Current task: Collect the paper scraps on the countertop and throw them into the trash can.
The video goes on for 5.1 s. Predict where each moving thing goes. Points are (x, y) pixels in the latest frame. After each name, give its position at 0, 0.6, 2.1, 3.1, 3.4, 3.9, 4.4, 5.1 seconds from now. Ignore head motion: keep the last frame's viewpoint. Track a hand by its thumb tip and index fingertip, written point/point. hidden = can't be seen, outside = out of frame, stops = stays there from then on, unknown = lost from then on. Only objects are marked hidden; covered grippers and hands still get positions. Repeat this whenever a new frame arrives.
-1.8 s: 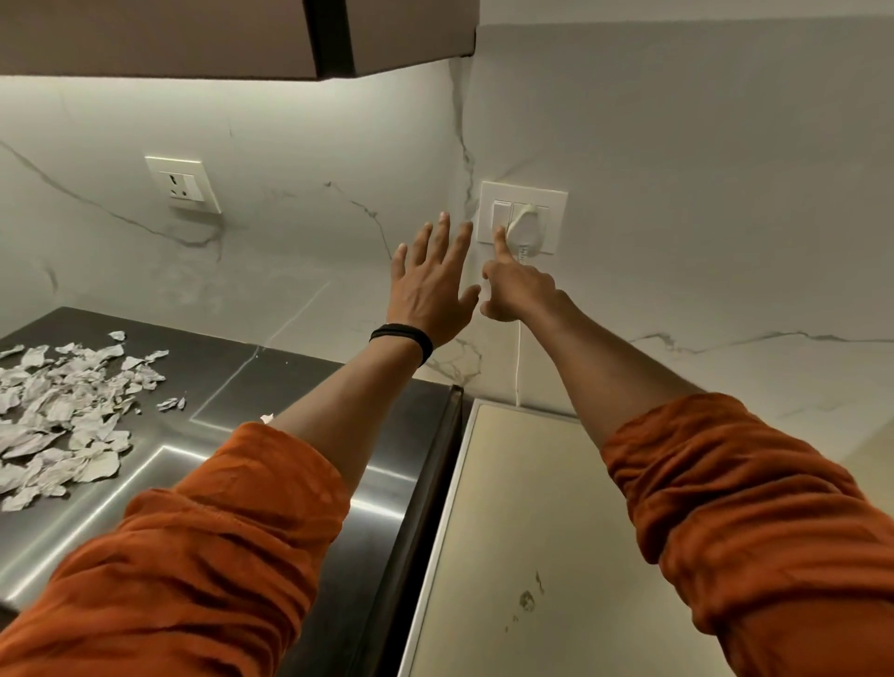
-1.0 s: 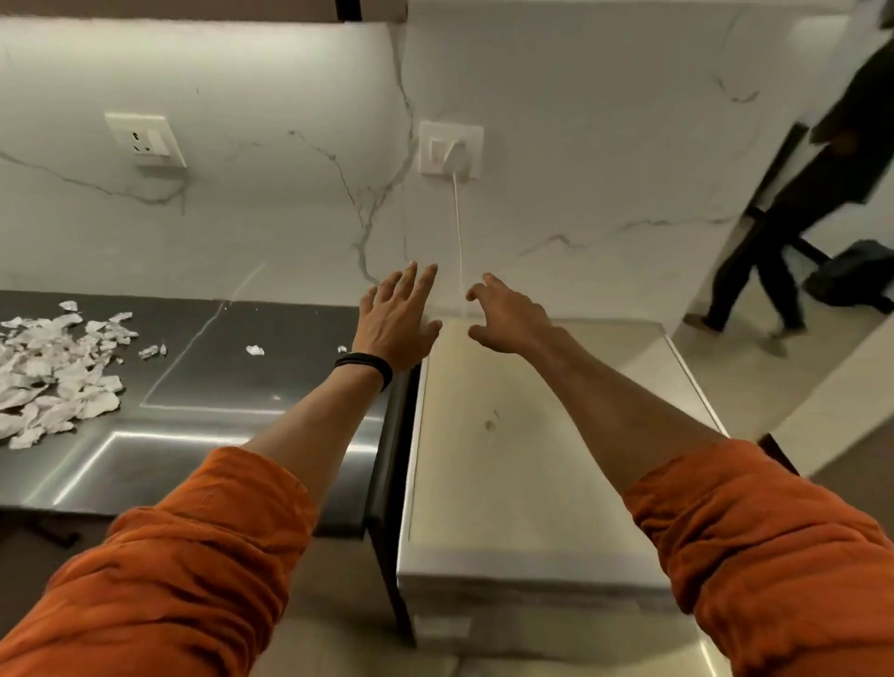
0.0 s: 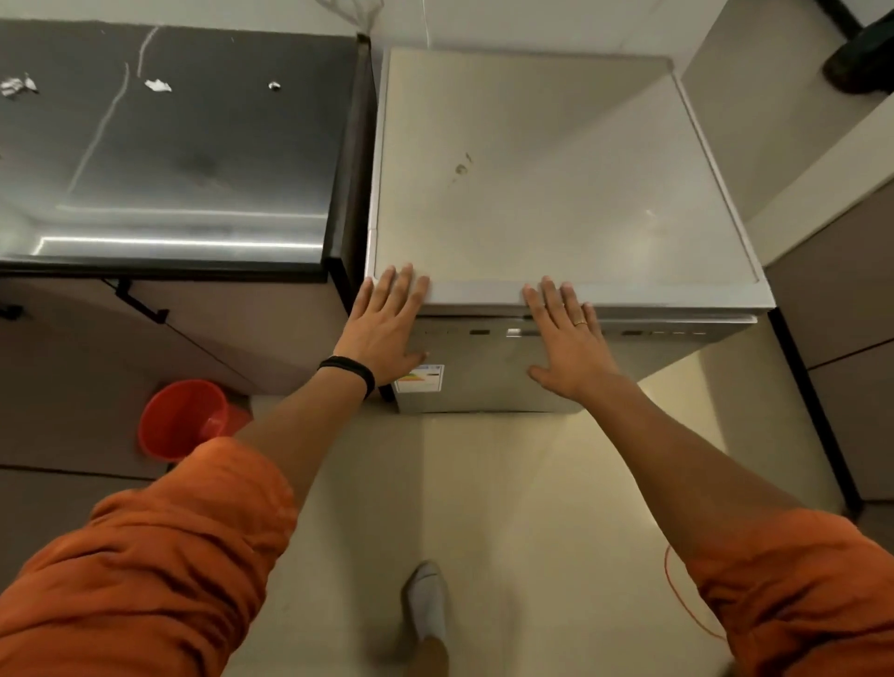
left hand: (425, 351)/(421, 275) (423, 342)/(417, 279) (419, 346)/(422, 278) (431, 339)/(424, 275) (436, 327)/(423, 291) (367, 228)/(352, 201) (194, 116)/(169, 80) (92, 30)/(136, 50)
right hand: (528, 366)/(535, 285) (502, 372)/(534, 291) (506, 369)/(534, 290) (514, 374)/(530, 282) (519, 341)/(527, 299) (398, 218)/(405, 183) (219, 135)/(231, 100) (241, 74)/(247, 74)

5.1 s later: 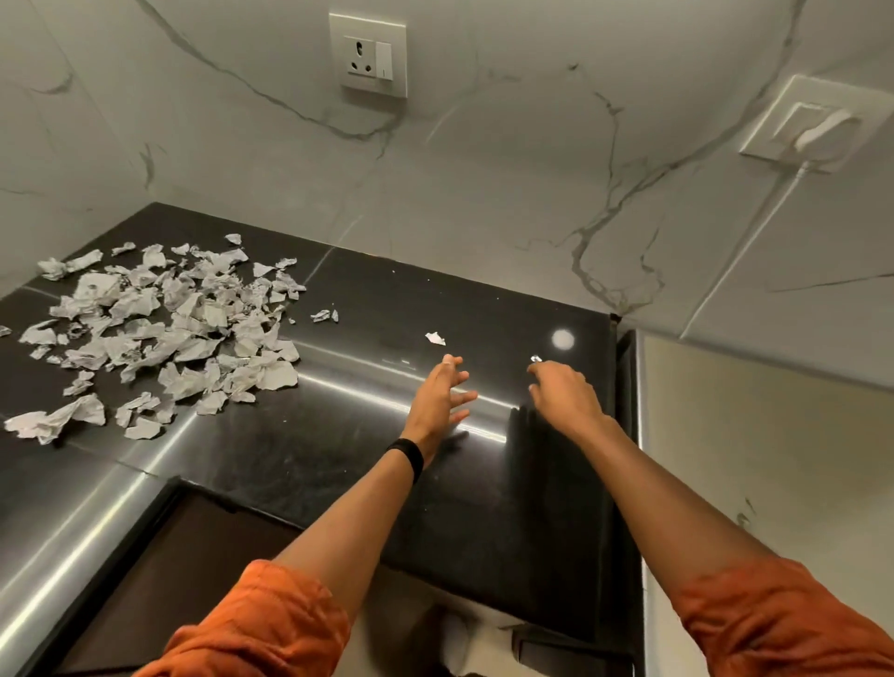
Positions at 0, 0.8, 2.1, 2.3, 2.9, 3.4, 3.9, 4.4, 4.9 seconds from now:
handful of white paper scraps: hidden hidden hidden hidden hidden hidden (191, 420) (161, 444) (163, 442)
tiny crumpled paper scrap: (535, 359) (469, 353) (333, 387) hidden hidden hidden hidden hidden hidden
small white paper scrap: (436, 338) (436, 338) (351, 353) (313, 367) (196, 409) (190, 412) hidden hidden hidden
left hand: (449, 357)/(465, 360) (420, 341)/(451, 349) (321, 362)/(348, 354) (293, 363)/(325, 350) (186, 381)/(217, 375) (188, 381)/(212, 376) (179, 391)/(215, 383) (132, 410)/(180, 404) (142, 403)/(182, 402)
right hand: (540, 385)/(538, 378) (476, 352)/(473, 346) (354, 360)/(348, 350) (299, 385)/(292, 373) (281, 388)/(276, 371) (269, 382)/(269, 379) (173, 427)/(182, 426) (236, 407)/(233, 400) (171, 427)/(170, 411)

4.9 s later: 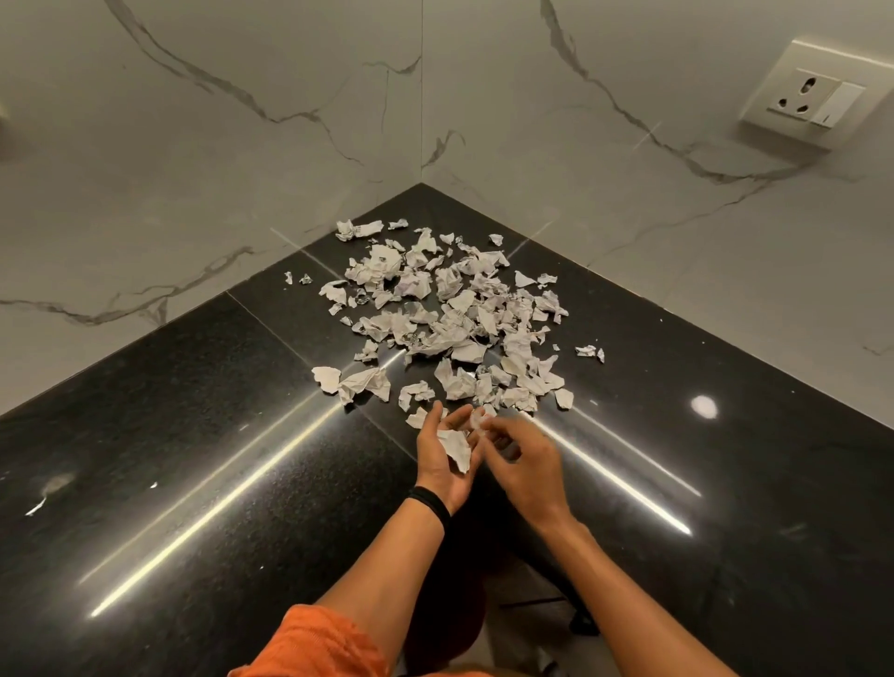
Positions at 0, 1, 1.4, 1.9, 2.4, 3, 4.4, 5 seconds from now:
handful of white paper scraps: (454, 447) (422, 447) (416, 444) (361, 448) (376, 444) (382, 446) (368, 433) (384, 430)
left hand: (445, 402)/(474, 411) (416, 407)/(444, 410) (410, 409)/(436, 411) (351, 415)/(378, 413) (371, 408)/(397, 407) (367, 410)/(391, 408) (351, 408)/(374, 400) (373, 401)/(395, 394)
right hand: (480, 443)/(482, 425) (490, 413)/(490, 406) (433, 440)/(426, 427) (415, 433)/(411, 423) (382, 436)/(377, 424) (440, 425)/(434, 417) (422, 402)/(423, 402) (395, 426)/(393, 419)

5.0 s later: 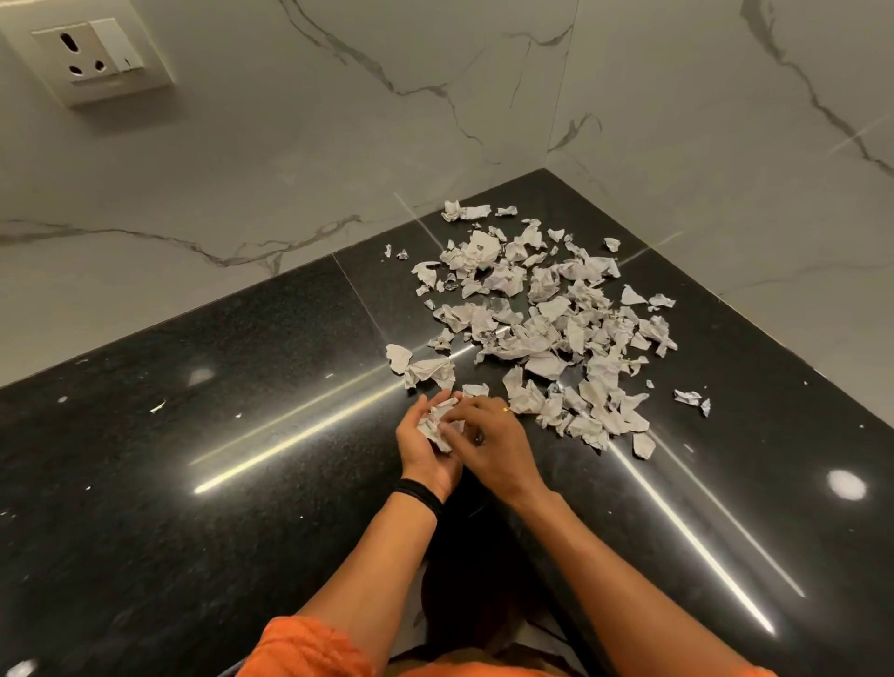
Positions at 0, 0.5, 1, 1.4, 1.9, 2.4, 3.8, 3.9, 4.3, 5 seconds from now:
handful of white paper scraps: (436, 426) (414, 428) (415, 412) (411, 408) (399, 401) (375, 404) (362, 391) (363, 392) (378, 391) (379, 378)
large crumpled paper scrap: (432, 371) (432, 371) (432, 371) (432, 371) (432, 371) hidden (422, 379) (422, 382) (407, 350) hidden
left hand: (432, 395)/(455, 393) (392, 397)/(423, 396) (405, 380)/(439, 386) (394, 377)/(423, 380) (387, 368)/(415, 374) (365, 370)/(393, 370) (352, 362)/(374, 362) (352, 362)/(375, 362) (365, 360)/(389, 362) (360, 350)/(392, 356)
right hand: (445, 428)/(444, 420) (464, 415)/(463, 413) (419, 424)/(417, 412) (466, 399)/(456, 382) (452, 386)/(452, 378) (381, 380)/(378, 373) (432, 387)/(416, 363) (432, 383)/(421, 367) (408, 351)/(413, 338) (436, 344)/(432, 327)

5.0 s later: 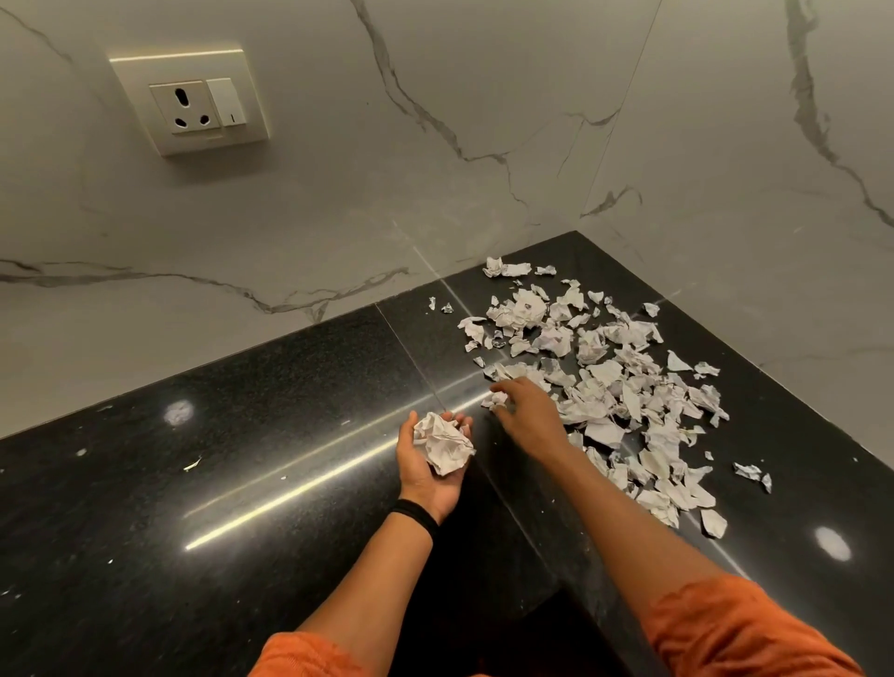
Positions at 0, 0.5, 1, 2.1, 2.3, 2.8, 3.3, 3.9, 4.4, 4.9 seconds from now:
handful of white paper scraps: (443, 442) (443, 442) (461, 437) (453, 432) (458, 431) (449, 429) (445, 435) (442, 434) (438, 428) (443, 411)
left hand: (424, 412)/(457, 419) (423, 413)/(457, 420) (455, 409)/(483, 420) (436, 404)/(468, 405) (440, 407)/(472, 407) (441, 409)/(474, 414) (430, 412)/(456, 409) (432, 411)/(462, 410) (423, 407)/(449, 404) (435, 391)/(463, 390)
right hand: (497, 407)/(492, 388) (505, 421)/(500, 418) (460, 454)/(457, 445) (491, 429)/(487, 422) (487, 439)/(486, 429) (451, 451)/(445, 439) (496, 459)/(491, 453) (457, 432)/(451, 422) (488, 439)/(485, 437) (445, 419)/(442, 411)

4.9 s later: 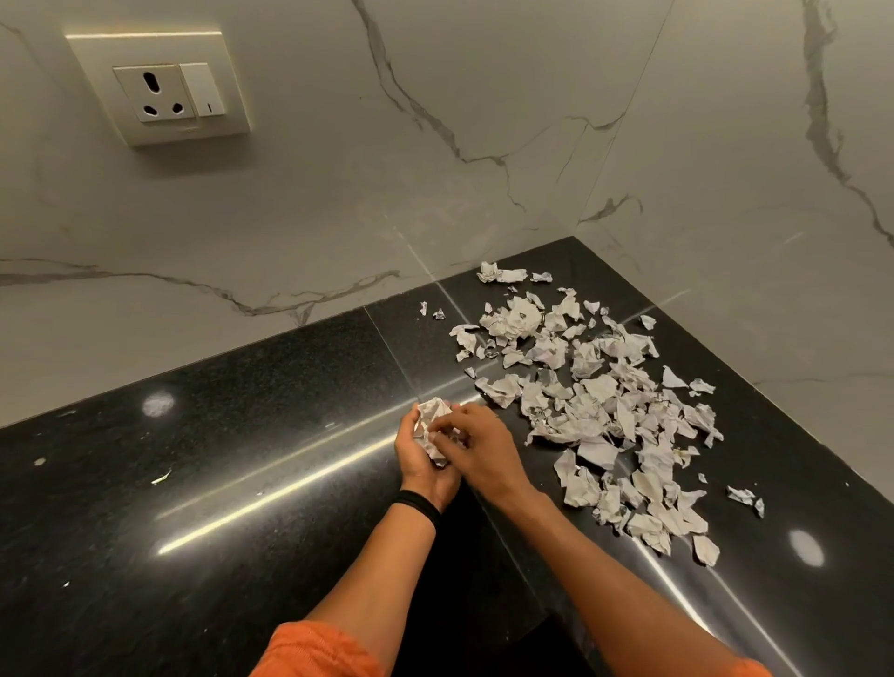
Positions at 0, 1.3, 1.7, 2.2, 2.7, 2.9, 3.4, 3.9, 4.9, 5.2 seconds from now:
handful of white paper scraps: (432, 427) (421, 379) (419, 370) (413, 357) (412, 352) (414, 353) (422, 367) (464, 388) outside outside
left hand: (424, 406)/(454, 406) (408, 359)/(429, 354) (406, 351)/(427, 346) (400, 337)/(420, 333) (398, 334)/(415, 327) (398, 334)/(415, 328) (405, 349)/(423, 340) (444, 370)/(476, 355) (498, 631)/(536, 634) outside
right hand: (434, 438)/(431, 429) (453, 341)/(450, 338) (457, 342)/(458, 341) (431, 305)/(430, 302) (444, 312)/(437, 306) (434, 304)/(419, 289) (443, 324)/(439, 316) (482, 361)/(473, 355) (529, 644)/(526, 622) outside

